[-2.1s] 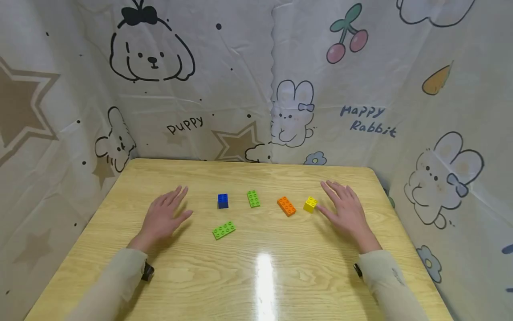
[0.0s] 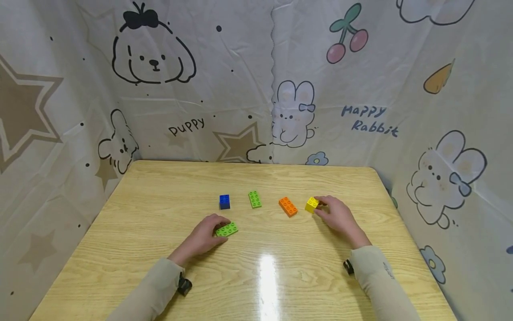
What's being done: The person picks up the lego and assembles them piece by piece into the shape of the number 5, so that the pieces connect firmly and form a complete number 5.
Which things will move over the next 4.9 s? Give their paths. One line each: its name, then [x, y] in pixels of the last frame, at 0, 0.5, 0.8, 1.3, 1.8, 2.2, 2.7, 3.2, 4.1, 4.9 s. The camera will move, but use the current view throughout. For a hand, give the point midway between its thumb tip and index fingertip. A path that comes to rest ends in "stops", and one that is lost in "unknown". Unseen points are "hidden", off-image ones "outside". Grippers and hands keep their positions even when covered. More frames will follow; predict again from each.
flat green lego plate: [227, 230] [227, 231] [227, 230] [231, 228] [237, 225] [244, 223] [252, 222] [258, 221] stops
yellow square lego brick: [312, 204] [312, 205] [312, 205] [309, 203] [303, 201] [295, 202] [284, 204] [278, 207] [268, 212] [266, 216]
left hand: [230, 228] [230, 228] [231, 227] [235, 226] [240, 223] [247, 222] [254, 220] [260, 218] [255, 219] [255, 219]
right hand: [313, 203] [313, 203] [313, 203] [311, 201] [305, 200] [296, 201] [285, 203] [279, 205] [269, 209] [267, 213]

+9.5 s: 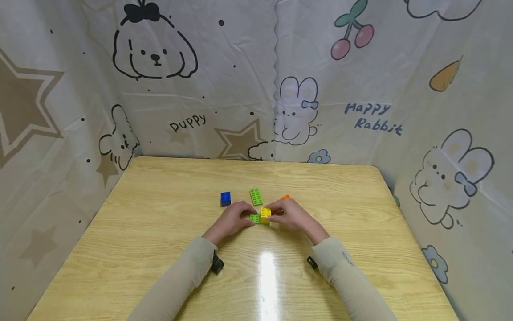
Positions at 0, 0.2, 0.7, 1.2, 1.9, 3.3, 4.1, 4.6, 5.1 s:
right hand: [265, 212] [265, 212] [265, 212] [265, 213] [265, 213] [287, 196] [289, 202] stops

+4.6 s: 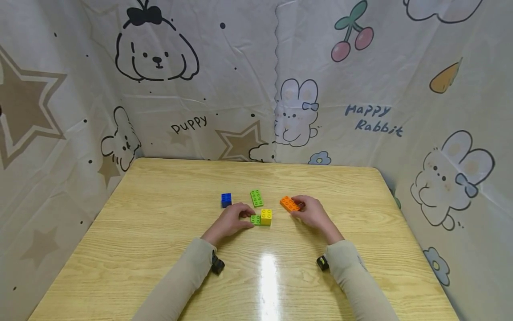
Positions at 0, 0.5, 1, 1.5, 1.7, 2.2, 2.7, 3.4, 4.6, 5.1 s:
flat orange lego plate: [290, 205] [290, 205] [287, 204] [280, 202] [276, 202] [268, 205] [264, 207] [262, 209] stops
right hand: [290, 204] [291, 204] [289, 203] [283, 202] [279, 202] [271, 204] [266, 206] stops

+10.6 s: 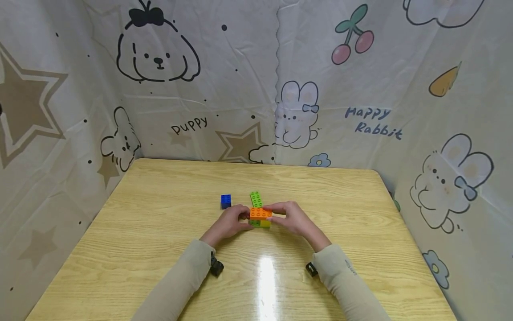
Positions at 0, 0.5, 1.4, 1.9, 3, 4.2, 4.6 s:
blue square lego brick: [226, 202] [226, 202] [226, 202] [226, 202] hidden [233, 199] [239, 199]
left hand: [253, 221] [252, 219] [242, 193] [231, 191] unknown

